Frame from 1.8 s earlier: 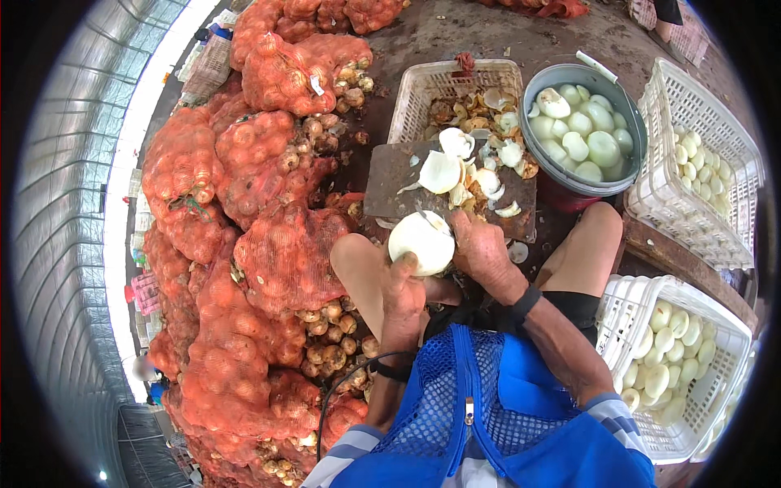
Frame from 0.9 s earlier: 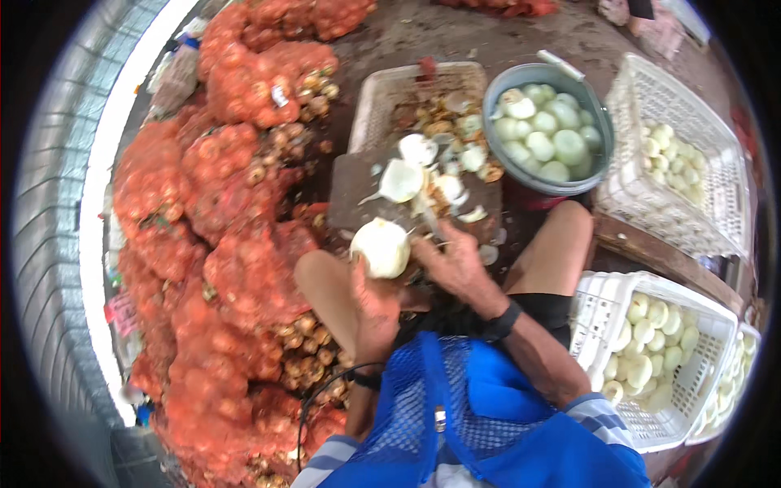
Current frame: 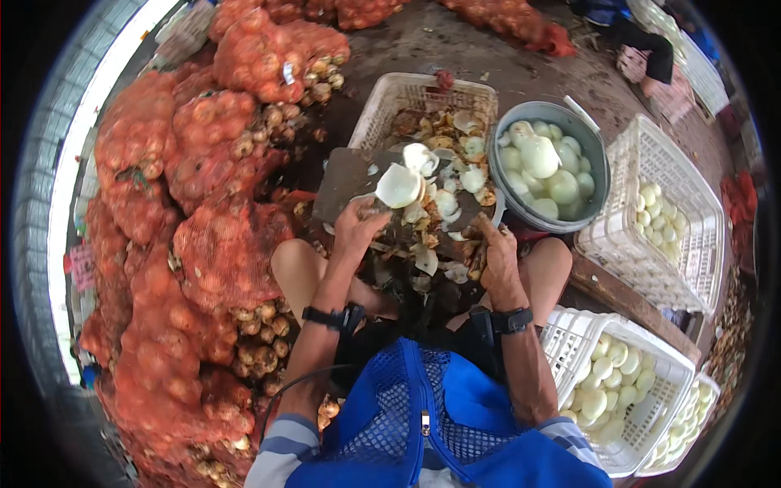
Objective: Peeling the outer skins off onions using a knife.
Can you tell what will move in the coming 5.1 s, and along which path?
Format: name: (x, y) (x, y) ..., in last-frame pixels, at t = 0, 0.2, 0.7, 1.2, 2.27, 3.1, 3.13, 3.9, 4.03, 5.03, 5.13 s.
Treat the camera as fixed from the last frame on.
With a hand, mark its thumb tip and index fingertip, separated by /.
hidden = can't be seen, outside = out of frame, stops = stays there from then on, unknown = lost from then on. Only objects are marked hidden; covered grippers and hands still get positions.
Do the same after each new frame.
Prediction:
small curved knife: (498, 210) (485, 221) (467, 244) (470, 204) (474, 217) hidden hidden (450, 227) (447, 227) (439, 242) (438, 243)
curved white onion layer: (398, 187) (409, 182) (404, 210) (424, 240) (427, 254) (420, 248) (418, 246) (375, 231) (382, 235) (384, 237) (393, 242)
left hand: (386, 214)/(375, 202) (396, 184)/(377, 171) (398, 205)/(388, 192) (418, 226)/(414, 217) (417, 256)/(418, 240) (405, 246)/(391, 243) (401, 244)/(388, 242) (373, 233)/(371, 217) (380, 236)/(379, 218) (379, 244)/(382, 224) (387, 250)/(393, 231)
right hand: (487, 215)/(477, 222) (470, 233)/(463, 240) (452, 266)/(445, 257) (447, 232)/(453, 225) (443, 241)/(445, 236) (445, 259)/(451, 254) (447, 259)/(453, 254) (437, 247)/(445, 242) (430, 251)/(436, 240) (433, 266)/(430, 248) (438, 259)/(434, 242)

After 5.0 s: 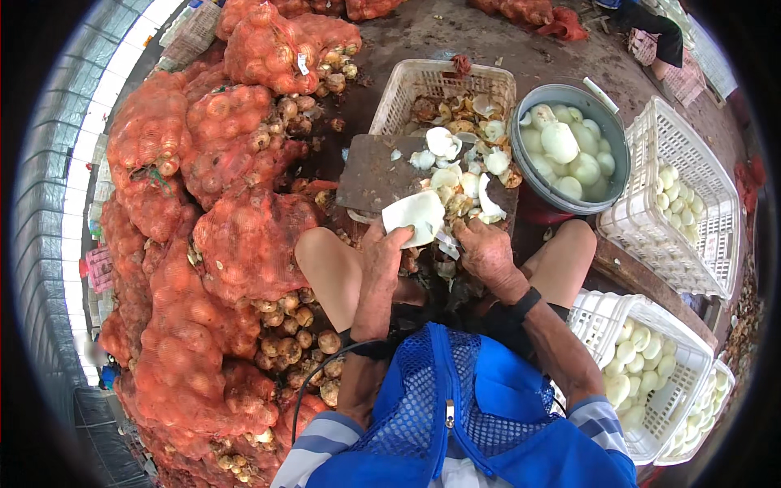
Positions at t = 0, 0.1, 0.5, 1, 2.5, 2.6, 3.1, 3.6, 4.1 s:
small curved knife: (467, 223) (466, 224) (463, 229) (477, 194) (471, 216) (470, 218) (451, 238) (459, 226) (485, 199)
curved white onion layer: (414, 218) (422, 224) (438, 227) (448, 242) (442, 216) (441, 219) (443, 237) (449, 240) (438, 242)
left hand: (408, 226)/(409, 207) (415, 232)/(420, 213) (430, 239)/(441, 224) (441, 244)/(451, 233) (438, 226)/(427, 213) (432, 229)/(422, 221) (432, 242)/(421, 240) (435, 243)/(428, 240) (427, 239)/(423, 224)
right hand: (461, 248)/(457, 229) (466, 241)/(462, 224) (477, 226)/(474, 210) (491, 204)/(492, 199) (453, 225)/(449, 232) (454, 229)/(457, 231) (457, 247)/(463, 237) (474, 238)/(476, 233) (469, 216)/(465, 216)

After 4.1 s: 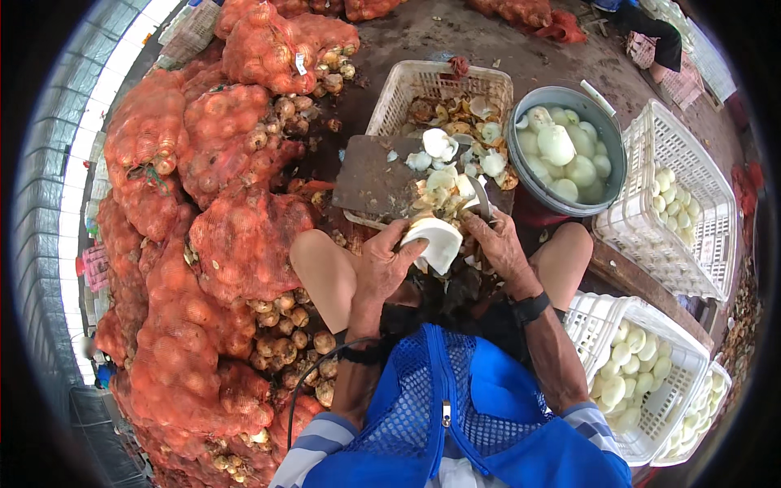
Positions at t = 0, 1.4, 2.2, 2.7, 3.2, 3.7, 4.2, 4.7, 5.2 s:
small curved knife: (481, 200) (445, 208) (444, 205) (493, 177) (447, 217) (472, 209) (459, 219) (456, 223) (443, 236)
curved white onion layer: (433, 243) (433, 241) (433, 243) (403, 241) (436, 267) (447, 249) (440, 221) (441, 220) (426, 220)
left hand: (423, 239)/(418, 225) (427, 245)/(418, 214) (426, 232)/(422, 216) (380, 232)/(387, 218) (429, 256)/(430, 225) (434, 247)/(431, 227) (440, 231)/(437, 218) (441, 233)/(432, 221) (429, 230)/(424, 222)
right hand: (465, 218)/(460, 217) (447, 237)/(449, 232) (443, 233)/(455, 222) (476, 196)/(470, 190) (436, 247)/(433, 232) (454, 243)/(451, 223) (457, 234)/(465, 233) (454, 244)/(455, 239) (446, 254)/(451, 252)

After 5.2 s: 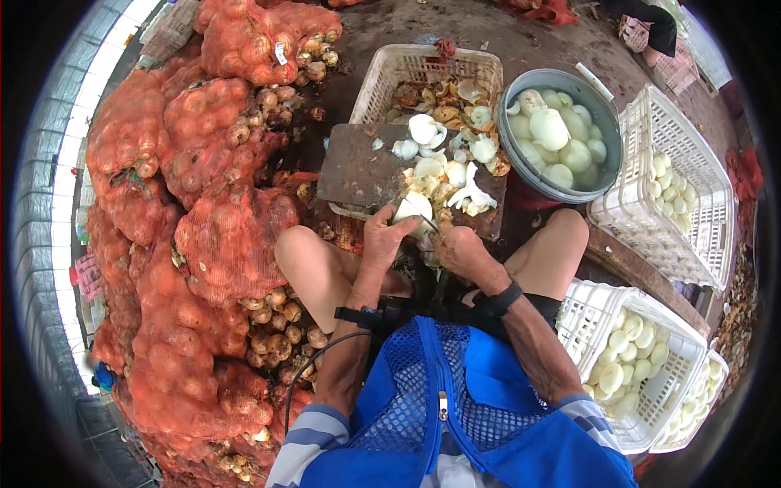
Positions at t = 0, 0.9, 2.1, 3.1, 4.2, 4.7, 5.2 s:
small curved knife: (432, 226) (452, 219) (546, 179) (491, 166) hidden hidden (430, 221)
curved white onion layer: (414, 210) (433, 211) (566, 138) hidden hidden hidden hidden
left hand: (417, 220)/(411, 211) (425, 215)/(421, 203) (411, 204)/(413, 199) (350, 292)/(348, 295) (339, 325)/(337, 334) (379, 349)/(367, 349) (296, 298)/(286, 290)
right hand: (435, 244)/(441, 242) (439, 221)/(457, 204) (577, 140)/(556, 143) (477, 176)/(476, 183) (449, 218)/(453, 214) (452, 162)/(451, 147) (432, 243)/(437, 229)

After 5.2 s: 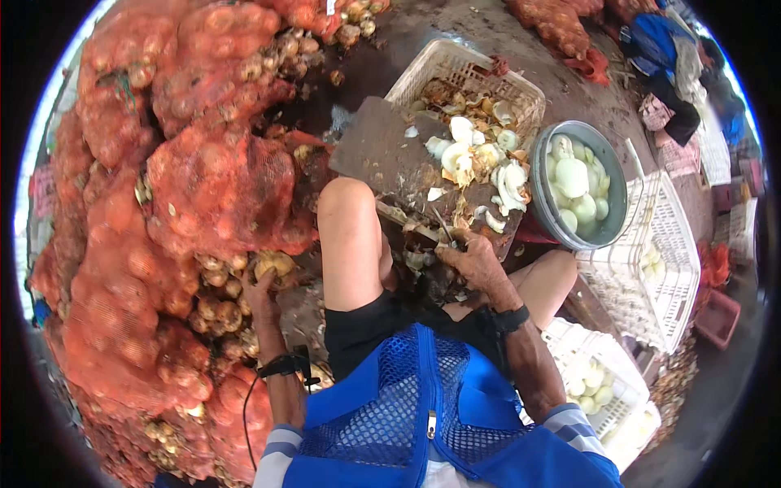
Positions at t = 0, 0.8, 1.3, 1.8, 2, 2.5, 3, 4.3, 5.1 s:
small curved knife: (443, 228) (463, 183) (455, 215) (436, 232) (439, 220) (446, 224) (454, 202) (421, 211) (430, 217)
brown-skinned onion: (276, 268) (413, 206) (438, 200) (419, 199) (424, 198) (432, 201) (433, 199) (414, 191) (410, 189)
left hand: (268, 270)/(256, 259) (394, 194)/(406, 179) (447, 220)/(441, 171) (428, 218)/(407, 172) (434, 218)/(413, 174) (435, 223)/(429, 174) (438, 221)/(429, 172) (419, 196)/(390, 167) (416, 197)/(396, 179)
right hand: (441, 251)/(446, 237) (459, 194)/(466, 192) (448, 237)/(454, 228) (432, 243)/(444, 239) (436, 240)/(448, 238) (437, 239)/(447, 234) (448, 230)/(454, 229) (414, 219)/(426, 217) (421, 231)/(427, 229)

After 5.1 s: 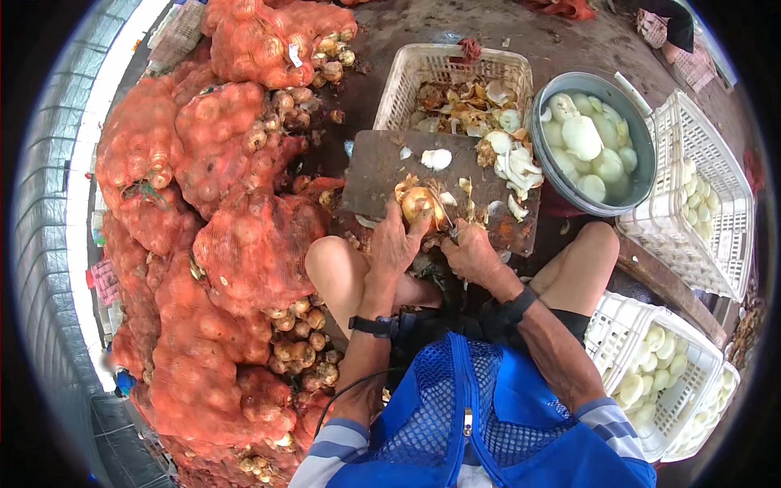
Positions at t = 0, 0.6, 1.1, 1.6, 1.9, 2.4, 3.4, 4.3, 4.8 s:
small curved knife: (449, 226) hidden hidden (448, 211) (455, 218) (462, 214) (448, 219) (478, 232) (471, 215)
brown-skinned onion: (420, 206) (421, 206) (425, 202) (415, 202) (414, 204) (433, 208) (434, 209) (434, 207) (443, 202)
left hand: (426, 213)/(406, 200) (429, 213)/(405, 194) (440, 212)/(407, 193) (421, 204)/(404, 192) (423, 219)/(405, 197) (439, 231)/(414, 193) (436, 234)/(415, 204) (446, 223)/(418, 216) (458, 223)/(425, 211)
right hand: (443, 243)/(450, 239) (449, 227)/(456, 221) (437, 235)/(450, 226) (464, 228)/(468, 225) (459, 237)/(471, 234) (459, 239)/(472, 231) (445, 237)/(458, 230) (471, 245)/(483, 237) (489, 233)/(492, 232)

